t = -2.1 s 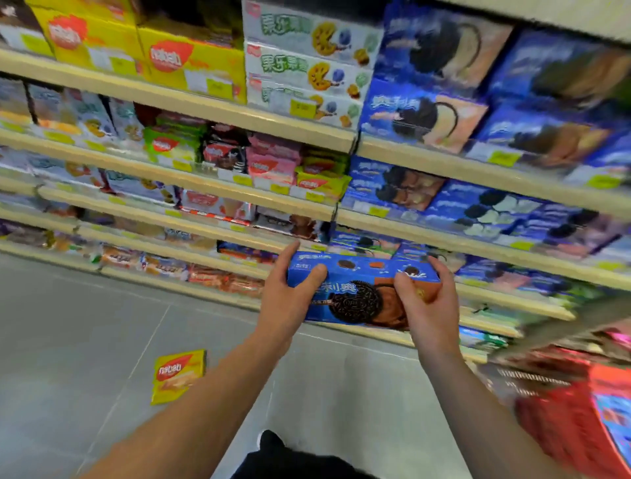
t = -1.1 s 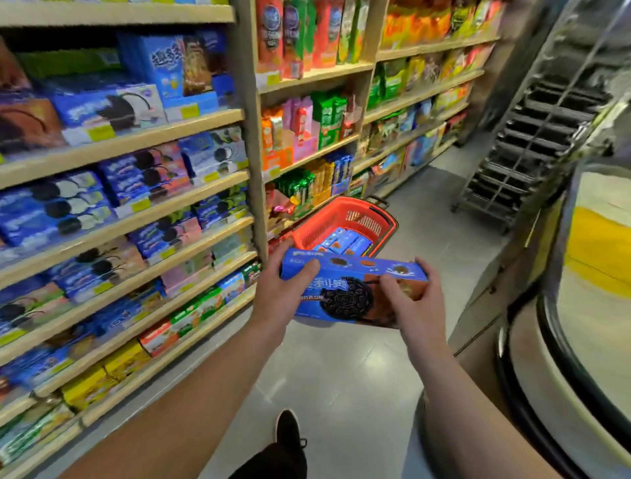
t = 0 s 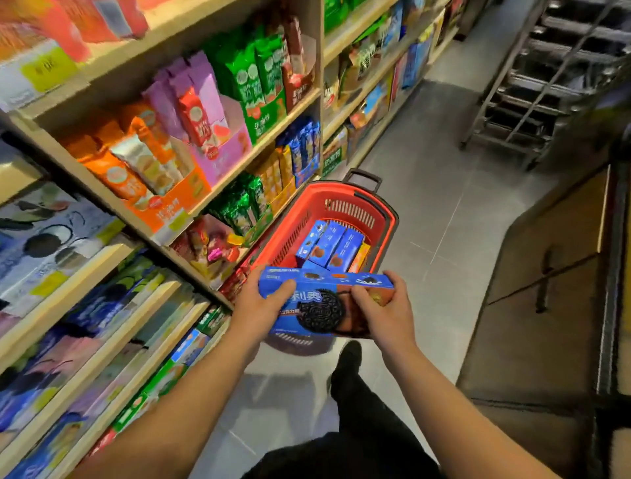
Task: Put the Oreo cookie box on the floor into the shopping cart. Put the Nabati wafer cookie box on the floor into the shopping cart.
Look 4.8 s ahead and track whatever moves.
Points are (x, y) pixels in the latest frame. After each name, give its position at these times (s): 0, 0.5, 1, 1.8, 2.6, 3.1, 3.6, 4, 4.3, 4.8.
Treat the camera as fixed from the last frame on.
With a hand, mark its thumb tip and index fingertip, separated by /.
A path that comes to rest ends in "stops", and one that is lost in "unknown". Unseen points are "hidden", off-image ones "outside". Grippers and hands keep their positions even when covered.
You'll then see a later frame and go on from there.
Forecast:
blue Oreo cookie box: (324, 302) (330, 233) (322, 231) (316, 266) (310, 241) hidden hidden hidden hidden hidden
left hand: (294, 283)/(280, 267) (308, 223)/(297, 217) (307, 227)/(301, 217) (307, 260)/(303, 259) (284, 276)/(254, 272) outside outside unknown
right hand: (352, 288)/(378, 270) (348, 225)/(366, 223) (338, 242)/(352, 235) (326, 272)/(336, 277) (312, 262)/(306, 238) outside outside outside unknown

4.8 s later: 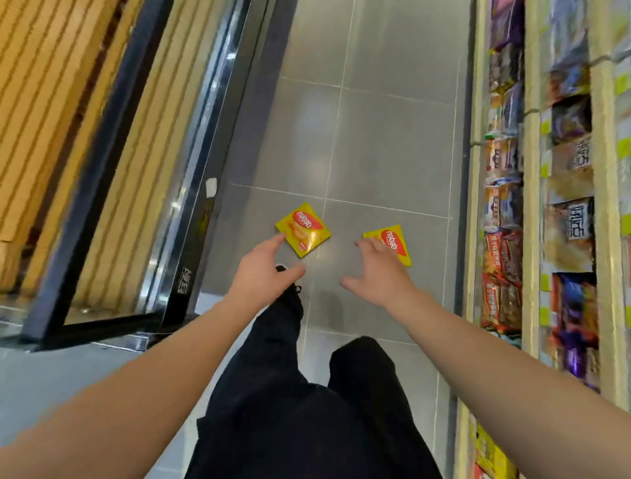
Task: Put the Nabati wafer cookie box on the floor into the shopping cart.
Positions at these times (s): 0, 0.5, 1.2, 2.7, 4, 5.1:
yellow Nabati wafer box: (303, 230) (303, 230) (299, 228) (433, 253) outside outside
left hand: (305, 265)/(284, 231) (313, 223)/(296, 214) (298, 239)/(292, 236) (429, 215)/(416, 209) outside outside
right hand: (339, 280)/(358, 242) (328, 229)/(340, 213) (309, 226)/(316, 221) (490, 257)/(540, 259) outside outside

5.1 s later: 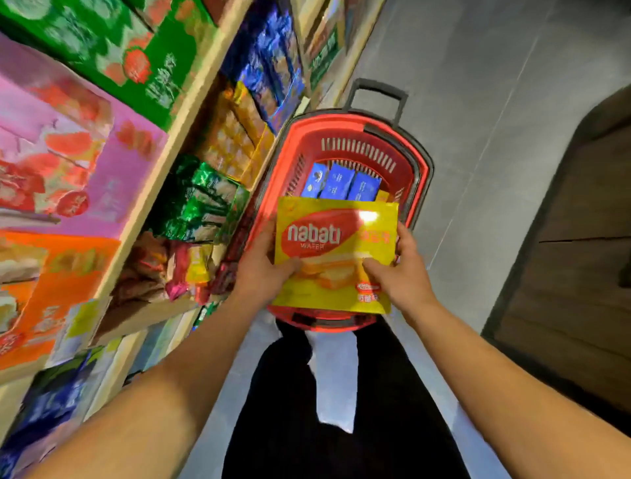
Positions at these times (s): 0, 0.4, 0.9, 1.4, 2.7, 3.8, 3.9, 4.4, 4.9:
yellow Nabati wafer box: (335, 255) (342, 199) (340, 221) (341, 227) stops
left hand: (304, 260)/(281, 214) (317, 208)/(312, 180) (322, 225)/(315, 207) (308, 222)/(299, 204) outside outside outside outside outside
right hand: (363, 261)/(383, 223) (362, 209)/(375, 189) (345, 227)/(360, 223) (336, 236)/(355, 209) outside outside outside outside outside

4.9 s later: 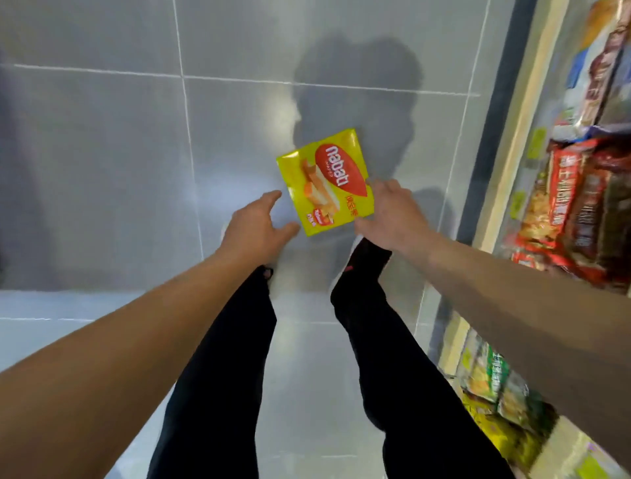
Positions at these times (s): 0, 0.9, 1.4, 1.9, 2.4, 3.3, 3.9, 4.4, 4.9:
yellow Nabati wafer box: (326, 182) (344, 201) (555, 367) outside outside outside outside outside outside
left hand: (298, 224)/(279, 191) (317, 228)/(290, 188) unknown
right hand: (354, 220)/(367, 193) (391, 232)/(408, 215) unknown

